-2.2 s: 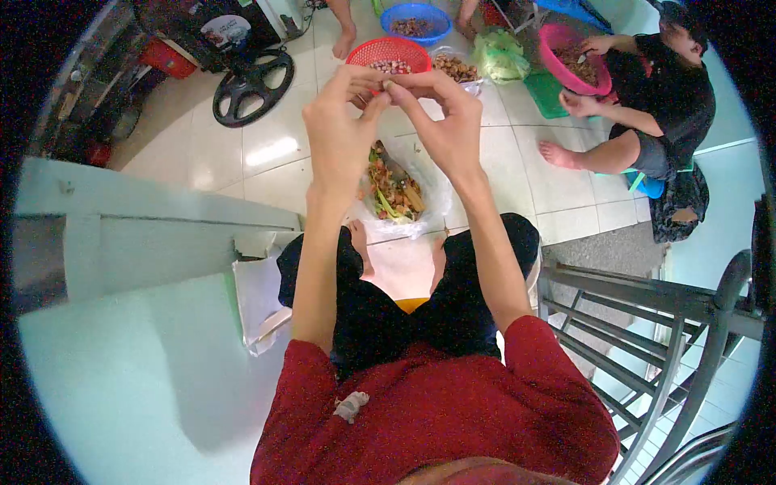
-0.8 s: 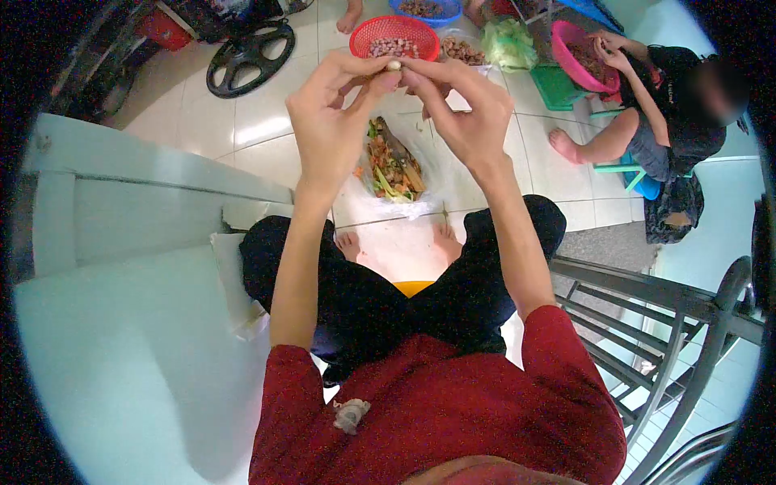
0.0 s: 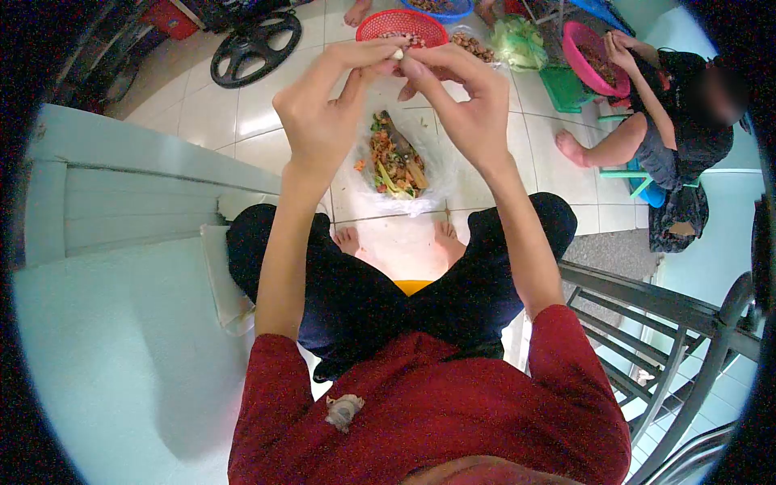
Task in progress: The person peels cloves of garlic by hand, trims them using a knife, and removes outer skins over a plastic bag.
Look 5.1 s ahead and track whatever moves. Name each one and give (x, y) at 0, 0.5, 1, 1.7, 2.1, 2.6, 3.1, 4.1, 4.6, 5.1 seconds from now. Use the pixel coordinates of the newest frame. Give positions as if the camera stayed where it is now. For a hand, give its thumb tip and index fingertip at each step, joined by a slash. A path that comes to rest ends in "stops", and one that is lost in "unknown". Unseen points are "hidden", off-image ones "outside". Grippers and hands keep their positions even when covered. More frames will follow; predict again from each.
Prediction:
small white garlic clove: (398, 55) (404, 57) (404, 54) (407, 44) (407, 39) (412, 45) stops
left hand: (376, 60)/(383, 50) (387, 65)/(393, 52) (400, 66)/(394, 51) (404, 52)/(404, 34) (400, 49)/(401, 32) (402, 52)/(407, 36) (405, 56)/(408, 43) stops
right hand: (405, 72)/(403, 60) (417, 67)/(406, 69) (424, 64)/(418, 56) (422, 53)/(421, 45) (426, 50)/(422, 33) (432, 59)/(429, 42) (427, 54)/(429, 41) (421, 57)/(420, 46) stops

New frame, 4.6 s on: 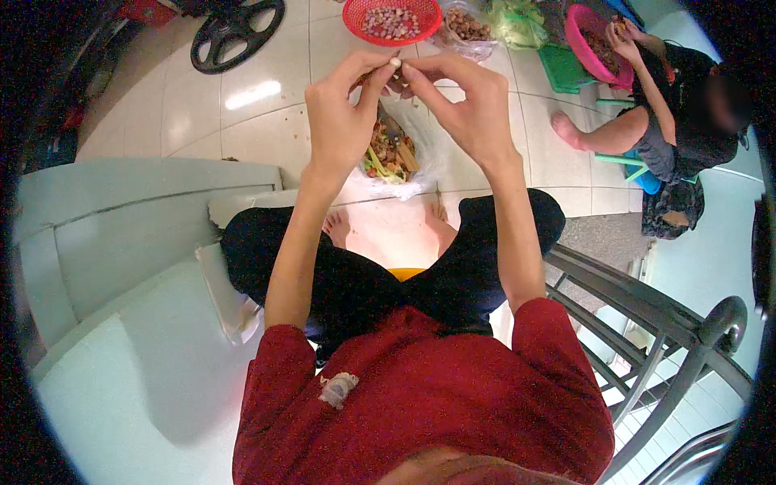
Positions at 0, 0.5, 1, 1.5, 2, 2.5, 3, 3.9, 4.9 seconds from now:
left hand: (388, 69)/(393, 58) (391, 69)/(393, 58) (387, 68)/(393, 57) (398, 72)/(400, 59) (396, 68)/(404, 53) (397, 69)/(402, 51) (396, 68)/(409, 50) (396, 65)/(389, 49) (387, 58)/(394, 55)

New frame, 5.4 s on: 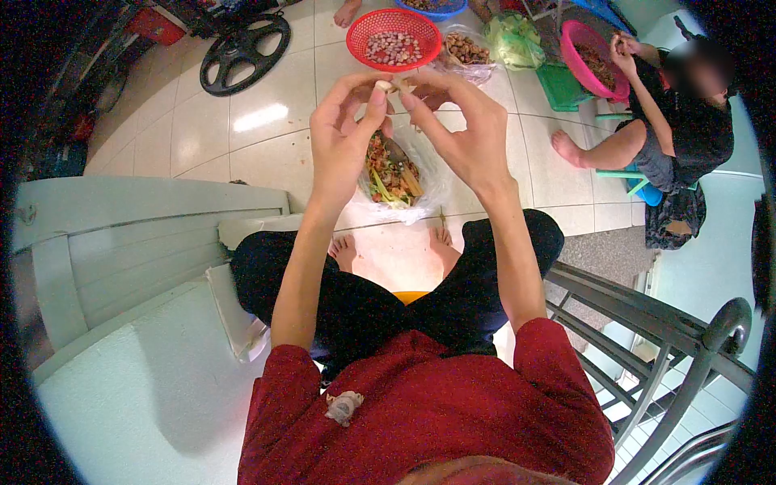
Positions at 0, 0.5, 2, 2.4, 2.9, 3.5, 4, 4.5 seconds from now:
small white garlic clove: (384, 86) (392, 92) (386, 87) (372, 82) (324, 77) hidden hidden (391, 104)
left hand: (386, 93)/(388, 80) (396, 103)/(392, 86) (381, 91)/(392, 79) (368, 88)/(384, 77) (320, 85)/(335, 73) (301, 78)/(319, 69) (350, 90)/(352, 85) (400, 109)/(388, 104)
right hand: (408, 105)/(415, 81) (411, 108)/(415, 89) (411, 106)/(417, 86) (415, 100)/(421, 83) (389, 127)/(393, 118) (386, 129)/(394, 121) (381, 124)/(382, 84) (397, 115)/(394, 81)

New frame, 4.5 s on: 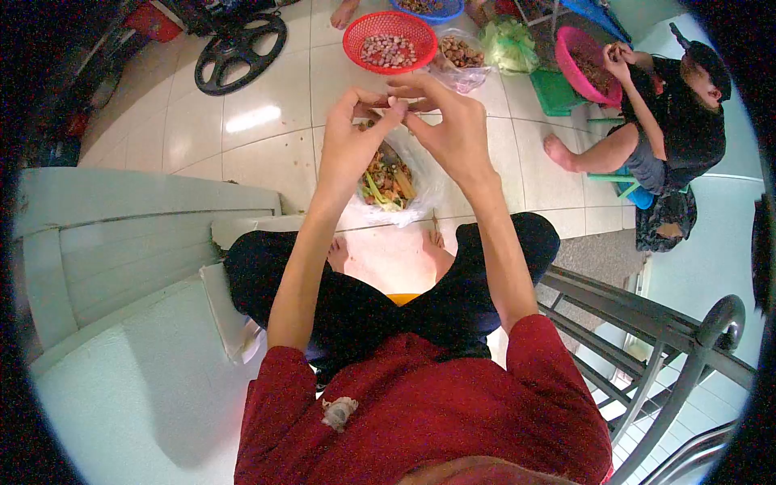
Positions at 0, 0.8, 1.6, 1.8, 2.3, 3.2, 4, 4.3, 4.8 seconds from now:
large garlic clove with tan skin: hidden hidden hidden hidden hidden hidden (355, 53) (348, 75) (353, 74)
left hand: (402, 108)/(389, 102) (313, 81)/(306, 79) (307, 81)/(307, 79) (316, 78)/(320, 75) (315, 80)/(325, 77) (315, 86)/(325, 83) (347, 82)/(332, 68) (349, 91)/(332, 80) (348, 92)/(335, 73)
right hand: (399, 113)/(397, 79) (462, 45)/(479, 47) (384, 155)/(385, 139) (405, 198)/(403, 188) (387, 217)/(385, 202) (378, 207)/(383, 196) (371, 97)/(362, 62) (368, 117)/(355, 85) (405, 94)/(392, 86)

